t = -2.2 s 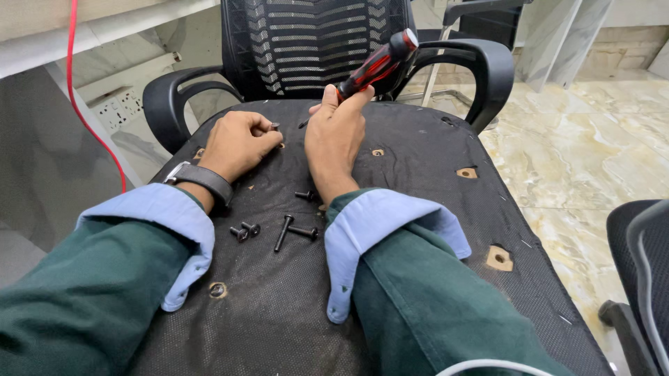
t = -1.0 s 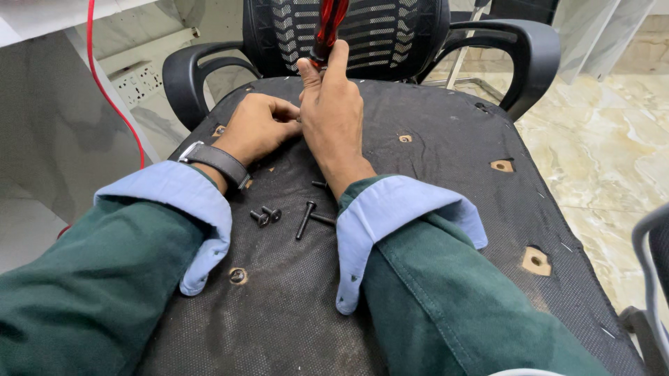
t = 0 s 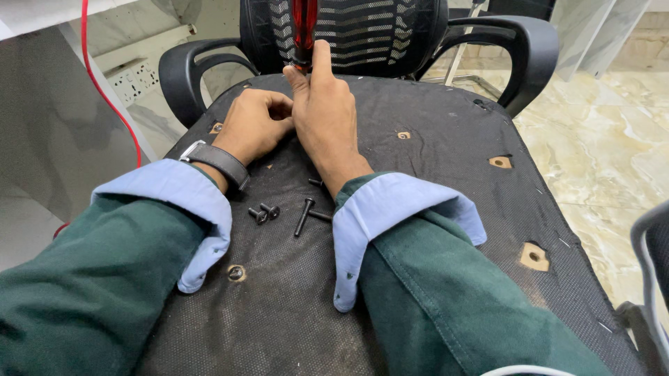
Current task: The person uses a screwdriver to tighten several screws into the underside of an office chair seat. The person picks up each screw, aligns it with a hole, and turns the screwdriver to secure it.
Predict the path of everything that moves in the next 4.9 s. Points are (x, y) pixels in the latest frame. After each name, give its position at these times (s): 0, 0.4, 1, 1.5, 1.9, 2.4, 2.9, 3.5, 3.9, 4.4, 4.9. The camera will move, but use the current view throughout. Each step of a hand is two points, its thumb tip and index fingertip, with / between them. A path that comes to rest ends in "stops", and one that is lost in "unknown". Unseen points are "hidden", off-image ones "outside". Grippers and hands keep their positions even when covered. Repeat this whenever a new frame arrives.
red and black screwdriver: (303, 47) (303, 47) (296, 48) (298, 51) (301, 51) (302, 53) (302, 53) (288, 53) (294, 49) stops
left hand: (295, 120)/(293, 111) (293, 116)/(289, 110) (294, 108)/(294, 101) stops
right hand: (288, 67)/(309, 52) (296, 77)/(306, 58) (292, 74)/(300, 78) (292, 80)/(303, 84) (293, 79)/(302, 86) (294, 82)/(308, 87) (291, 82)/(308, 89) (286, 80)/(290, 82) (290, 78)/(293, 81) stops

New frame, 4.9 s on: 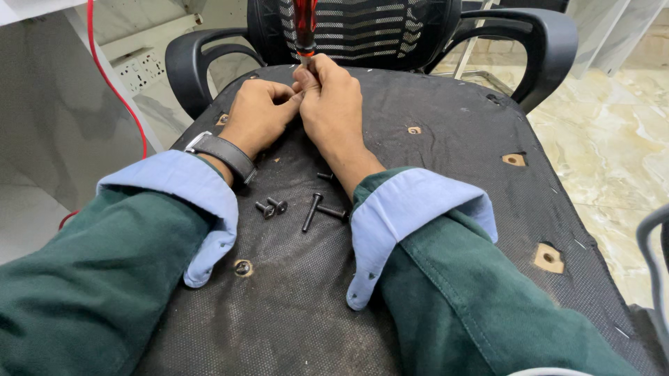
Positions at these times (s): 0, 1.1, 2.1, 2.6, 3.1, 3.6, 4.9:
red and black screwdriver: (305, 40) (312, 40) (312, 42) (314, 42) (320, 41) (321, 43) (316, 41)
right hand: (299, 67)/(304, 74) (299, 69)/(313, 77) (300, 68)/(309, 73) (300, 70)/(317, 76) (303, 65)/(316, 72) stops

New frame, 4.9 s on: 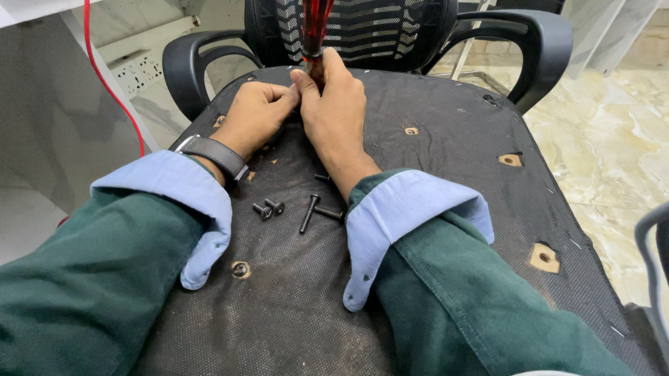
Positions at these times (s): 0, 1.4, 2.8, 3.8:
red and black screwdriver: (313, 44) (302, 47) (507, 91) (482, 60)
short black screw: (322, 176) (322, 176) (364, 123) (390, 129)
left hand: (298, 88)/(300, 112) (300, 101)/(299, 101) (364, 126)/(371, 105) (402, 133)/(391, 128)
right hand: (296, 70)/(313, 73) (294, 74)/(300, 75) (461, 129)/(461, 135) (446, 90)/(449, 94)

